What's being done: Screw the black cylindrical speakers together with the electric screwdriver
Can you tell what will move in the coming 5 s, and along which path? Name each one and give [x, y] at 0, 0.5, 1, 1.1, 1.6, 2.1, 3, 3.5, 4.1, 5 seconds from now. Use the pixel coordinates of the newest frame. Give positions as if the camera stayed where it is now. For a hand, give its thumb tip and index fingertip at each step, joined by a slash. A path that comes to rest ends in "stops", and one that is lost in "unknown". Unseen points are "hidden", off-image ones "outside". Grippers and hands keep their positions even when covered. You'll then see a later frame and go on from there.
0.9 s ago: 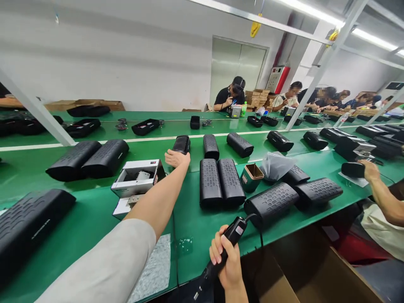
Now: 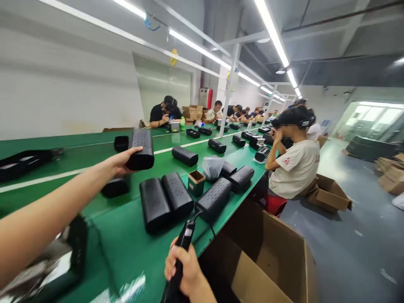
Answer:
black electric screwdriver: [179, 263] [189, 273] [140, 274] [117, 275] outside outside hidden hidden hidden outside
black cylindrical speaker: [141, 148] outside outside outside outside outside outside outside outside outside
left hand: [152, 143]/[148, 150] outside outside outside outside outside outside outside outside outside
right hand: [173, 241]/[171, 246] [187, 246]/[184, 250] unknown

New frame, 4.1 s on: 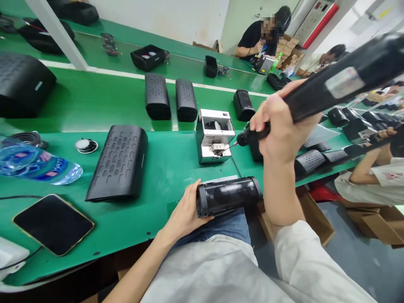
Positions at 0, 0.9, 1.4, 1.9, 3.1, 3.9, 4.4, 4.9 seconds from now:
black electric screwdriver: [322, 91] [278, 87] [284, 131] [279, 135] [308, 100] [282, 89] [291, 127] [311, 119]
left hand: [209, 214]/[202, 180] [210, 214]/[203, 179] [210, 214]/[203, 179] [211, 215]/[203, 179] [214, 224]/[206, 178] [209, 214]/[202, 178] stops
right hand: [263, 88]/[280, 101] [244, 84]/[246, 101] [260, 117]/[274, 117] [253, 125]/[269, 122] [293, 84]/[301, 85] [242, 98]/[249, 96] [271, 105]/[280, 102] [321, 72]/[331, 71]

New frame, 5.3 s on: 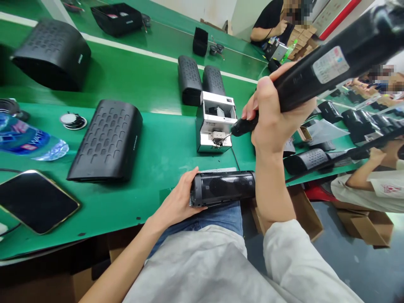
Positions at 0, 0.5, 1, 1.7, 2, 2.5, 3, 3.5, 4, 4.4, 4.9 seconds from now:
black electric screwdriver: [309, 77] [303, 79] [291, 116] [260, 138] [254, 136] [303, 103] [285, 77] [328, 121] [312, 128] [297, 141] [324, 125]
right hand: [266, 66]/[262, 86] [260, 58]/[268, 84] [274, 90]/[294, 86] [224, 143]/[239, 139] [220, 143]/[233, 138] [294, 72]/[313, 81] [257, 51]/[262, 82] [320, 107]/[337, 98] [288, 125]/[299, 120] [278, 139]/[289, 140] [302, 116]/[316, 105]

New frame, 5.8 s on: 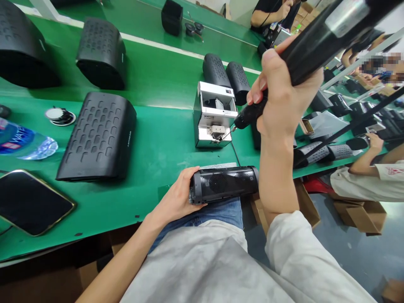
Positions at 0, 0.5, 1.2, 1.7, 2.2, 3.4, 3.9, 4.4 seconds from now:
black electric screwdriver: [306, 55] [361, 126] [310, 138] [312, 132] [336, 91] hidden hidden [374, 81]
left hand: [202, 200]/[201, 168] [204, 199]/[200, 167] [202, 197]/[200, 166] [204, 200]/[200, 165] [203, 198]/[199, 167] [208, 202]/[193, 166] [206, 201]/[195, 163] [204, 199]/[195, 163]
right hand: [266, 33]/[273, 57] [367, 102]/[390, 95] [299, 133]/[314, 135] [297, 128]/[306, 125] [344, 30]/[313, 65] unknown

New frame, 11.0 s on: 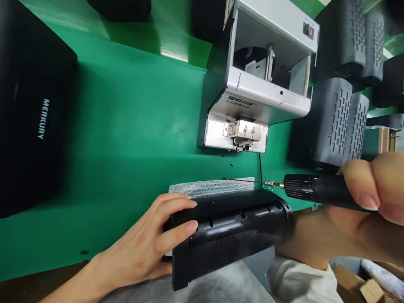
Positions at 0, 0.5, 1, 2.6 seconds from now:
left hand: [189, 244]/[196, 225] [192, 240]/[195, 212] [194, 232]/[190, 210] [197, 232]/[190, 211]

